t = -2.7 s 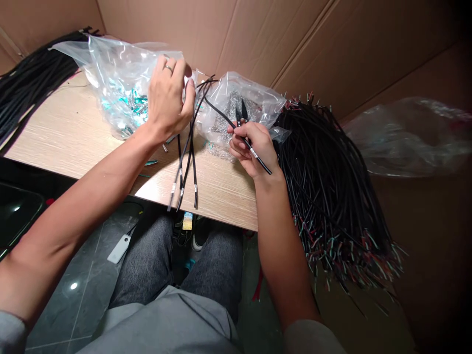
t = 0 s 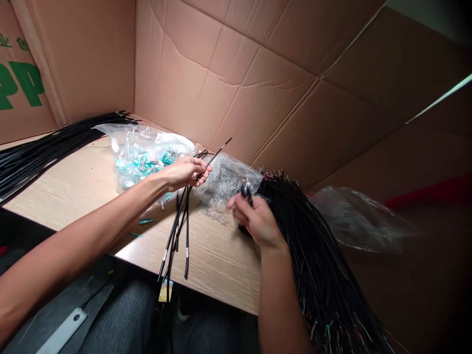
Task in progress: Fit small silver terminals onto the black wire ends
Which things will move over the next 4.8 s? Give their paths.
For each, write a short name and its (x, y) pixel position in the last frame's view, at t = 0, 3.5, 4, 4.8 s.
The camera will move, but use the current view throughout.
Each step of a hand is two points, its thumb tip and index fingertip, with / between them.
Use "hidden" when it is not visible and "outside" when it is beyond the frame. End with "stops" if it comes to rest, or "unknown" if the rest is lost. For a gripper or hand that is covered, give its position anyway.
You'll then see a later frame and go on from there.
black thread snips: (247, 195) (276, 179) (250, 186) (254, 187)
black cable with white label: (179, 208) (179, 238) (180, 239) (185, 239)
left hand: (209, 171)/(211, 170) (227, 180)/(226, 190) (227, 186)/(226, 195) (230, 190)/(226, 195)
right hand: (233, 198)/(227, 208) (250, 173)/(250, 170) (237, 179)/(234, 179) (236, 184)/(235, 188)

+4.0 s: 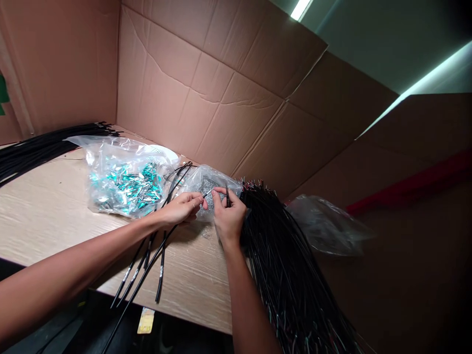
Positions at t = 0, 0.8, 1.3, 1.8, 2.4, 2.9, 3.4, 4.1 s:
black thread snips: (228, 197) (231, 197) (236, 199) (225, 202) (225, 204) (218, 207) stops
black cable with white label: (156, 256) (162, 255) (157, 258) (158, 259) (155, 262) (147, 259) (146, 261) (142, 263)
left hand: (206, 197)/(206, 206) (208, 201)/(205, 207) (209, 200)/(206, 205) (208, 197)/(205, 208) (204, 197)/(202, 206) (206, 200)/(201, 212) (207, 205)/(203, 214) (202, 207)/(196, 217)
right hand: (215, 191)/(213, 191) (213, 196)/(214, 199) (219, 193)/(220, 195) (210, 196)/(210, 197) (218, 198)/(216, 207) (207, 202)/(205, 208) (209, 202)/(208, 215) (209, 203)/(209, 210)

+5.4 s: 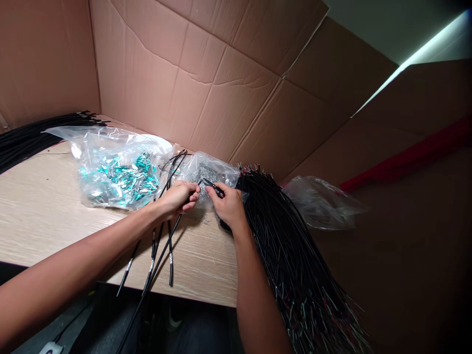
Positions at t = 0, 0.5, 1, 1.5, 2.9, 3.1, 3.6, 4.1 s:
black cable with white label: (161, 256) (162, 254) (160, 249) (159, 250) (161, 254) (162, 252) (169, 252) (172, 248)
left hand: (199, 188)/(199, 192) (200, 190)/(202, 193) (203, 190)/(205, 194) (203, 194)/(204, 200) (199, 189)/(198, 201) (199, 187)/(202, 197) (201, 186)/(203, 194) (206, 186)/(206, 195)
right hand: (207, 187)/(208, 192) (208, 187)/(206, 197) (213, 187)/(213, 192) (211, 189)/(211, 200) (208, 188)/(208, 198) (207, 187)/(208, 197) (209, 186)/(208, 195) (216, 181)/(213, 191)

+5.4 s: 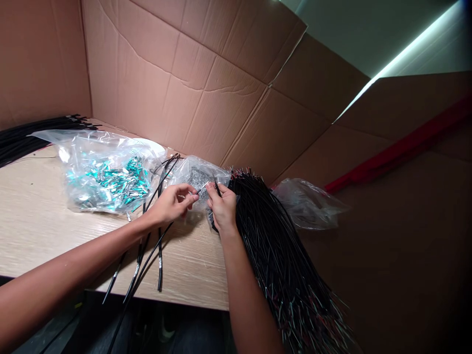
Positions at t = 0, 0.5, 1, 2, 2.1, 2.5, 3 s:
black thread snips: (217, 188) (216, 183) (219, 193) (211, 195) stops
left hand: (201, 197)/(199, 201) (198, 194)/(198, 200) (194, 192)/(193, 200) (192, 192)/(191, 196) (192, 192)/(191, 195) (182, 194)/(185, 197) (195, 184)/(194, 196)
right hand: (206, 182)/(209, 190) (206, 184)/(208, 189) (208, 180)/(206, 192) (199, 185)/(196, 198) (198, 185)/(196, 198) (196, 186)/(194, 199) (202, 187)/(200, 199)

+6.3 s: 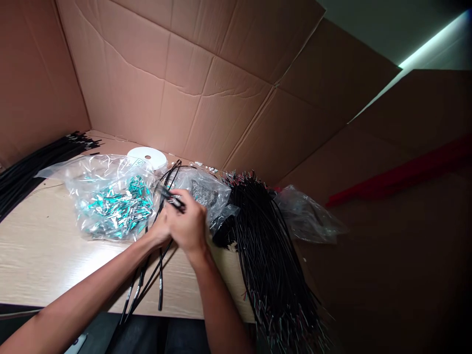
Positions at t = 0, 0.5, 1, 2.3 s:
black thread snips: (173, 200) (208, 205) hidden (210, 204)
black cable with white label: (147, 278) (146, 276) (145, 274) (142, 267)
right hand: (167, 201)/(167, 193) (197, 201)/(198, 207) unknown

